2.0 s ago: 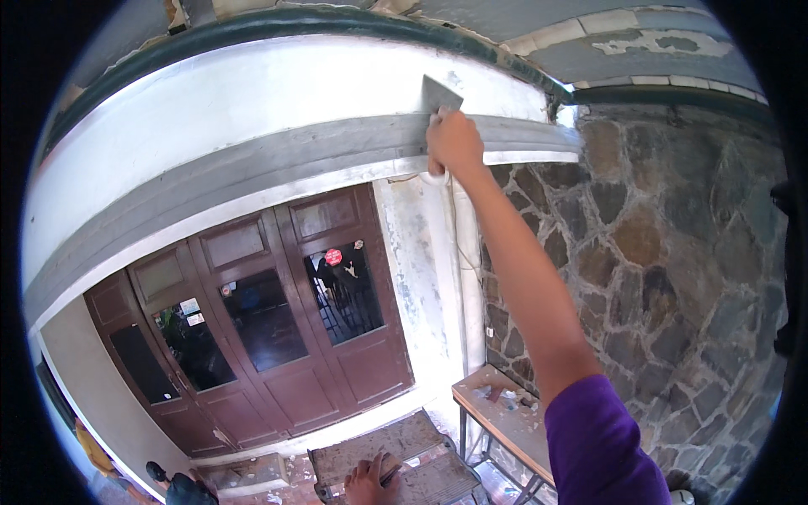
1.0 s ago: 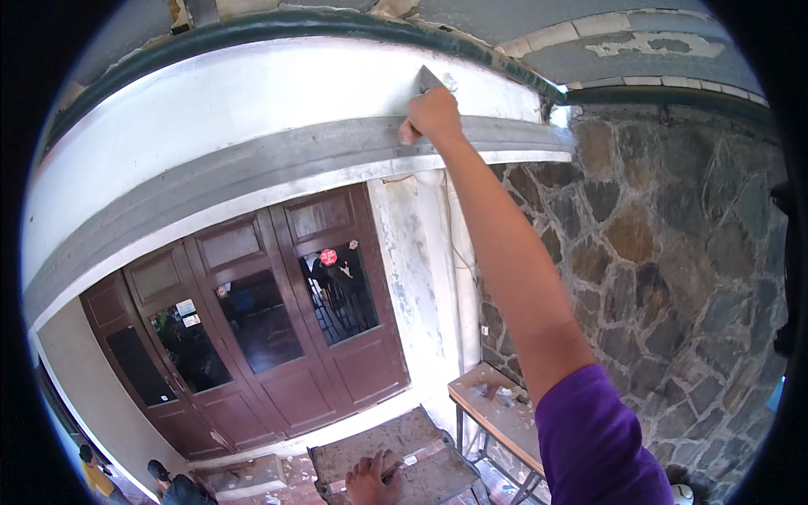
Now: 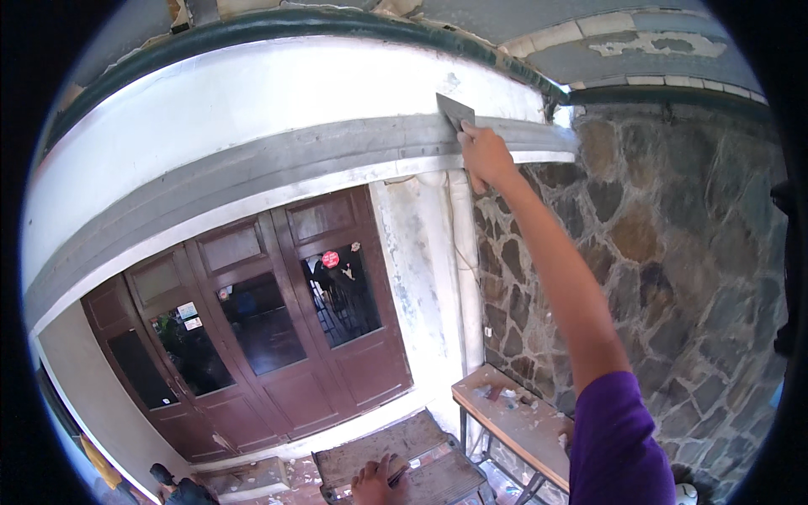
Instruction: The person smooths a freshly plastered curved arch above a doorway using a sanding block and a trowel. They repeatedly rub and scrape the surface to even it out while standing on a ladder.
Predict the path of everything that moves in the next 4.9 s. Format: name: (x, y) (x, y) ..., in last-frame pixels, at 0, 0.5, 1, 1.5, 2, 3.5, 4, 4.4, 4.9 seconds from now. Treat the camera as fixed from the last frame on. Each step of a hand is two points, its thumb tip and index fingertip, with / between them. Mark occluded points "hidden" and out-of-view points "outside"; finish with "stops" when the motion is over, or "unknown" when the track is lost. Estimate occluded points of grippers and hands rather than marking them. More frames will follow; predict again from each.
metal scraper with orange handle: (461, 124) (468, 95) (463, 107) (446, 90) (439, 95) (446, 91) (447, 105) (455, 111) (454, 100)
left hand: (404, 475)/(389, 453) (402, 473)/(388, 454) (400, 472)/(384, 454) (405, 474)/(375, 458) (402, 474)/(374, 459) (411, 480)/(381, 467) (410, 475)/(383, 459) stops
right hand: (464, 126)/(462, 119) (479, 121)/(474, 105) (471, 121)/(463, 105) (452, 113)/(448, 98) (441, 107)/(441, 94) (433, 106)/(433, 115) (450, 113)/(448, 101) (461, 121)/(453, 105) (472, 121)/(460, 104)

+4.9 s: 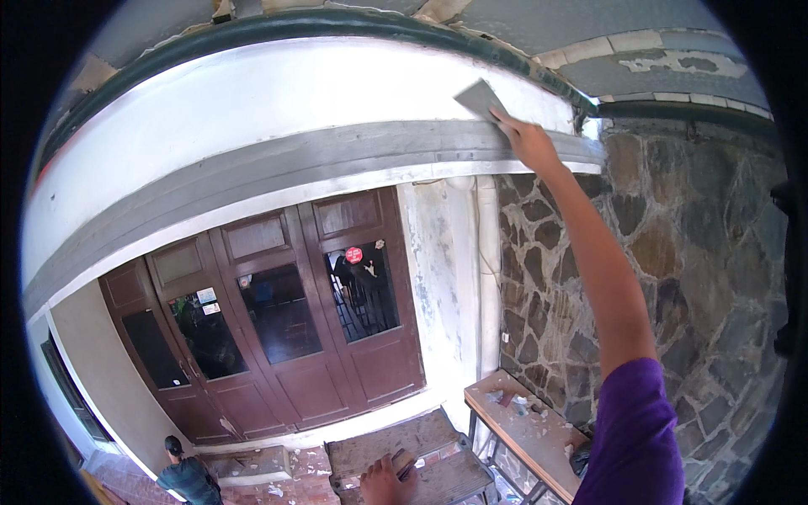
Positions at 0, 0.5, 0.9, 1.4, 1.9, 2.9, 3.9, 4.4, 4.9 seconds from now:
metal scraper with orange handle: (489, 107) (488, 113) (471, 126) (477, 96) (484, 95) (471, 86) (458, 91) (474, 93) (484, 90)
right hand: (505, 129)/(494, 112) (497, 138)/(490, 125) (473, 133)/(475, 128) (460, 116)/(457, 126) (473, 105)/(464, 112) (464, 96)/(465, 103) (445, 80)/(442, 87) (440, 79)/(438, 87) (458, 74)/(455, 79)

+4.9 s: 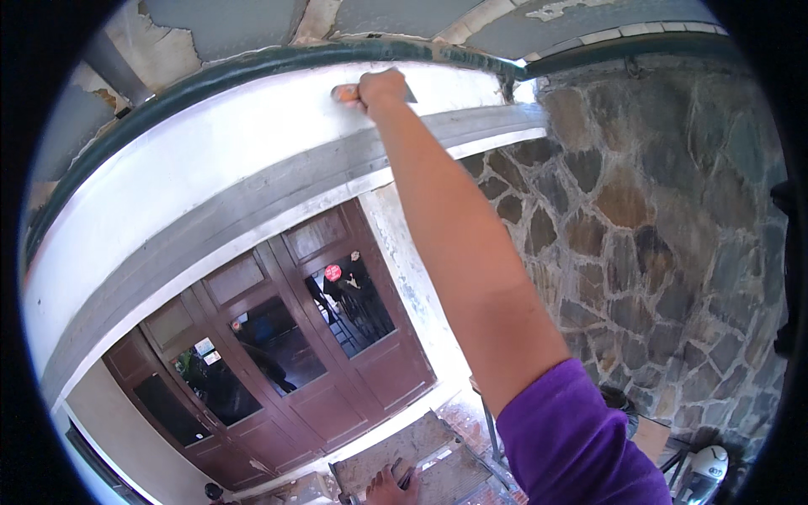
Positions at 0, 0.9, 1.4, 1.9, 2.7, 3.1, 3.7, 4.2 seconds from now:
metal scraper with orange handle: (390, 88) (349, 121) (391, 94) (412, 92) (416, 107) (410, 122) (399, 85) (414, 94)
right hand: (359, 81)/(359, 87) (344, 133)/(348, 130) (386, 125)/(383, 131) (406, 116)/(411, 113) (423, 131)/(417, 115) (413, 120)/(399, 104) (433, 112)/(418, 98) (415, 103)/(407, 91)

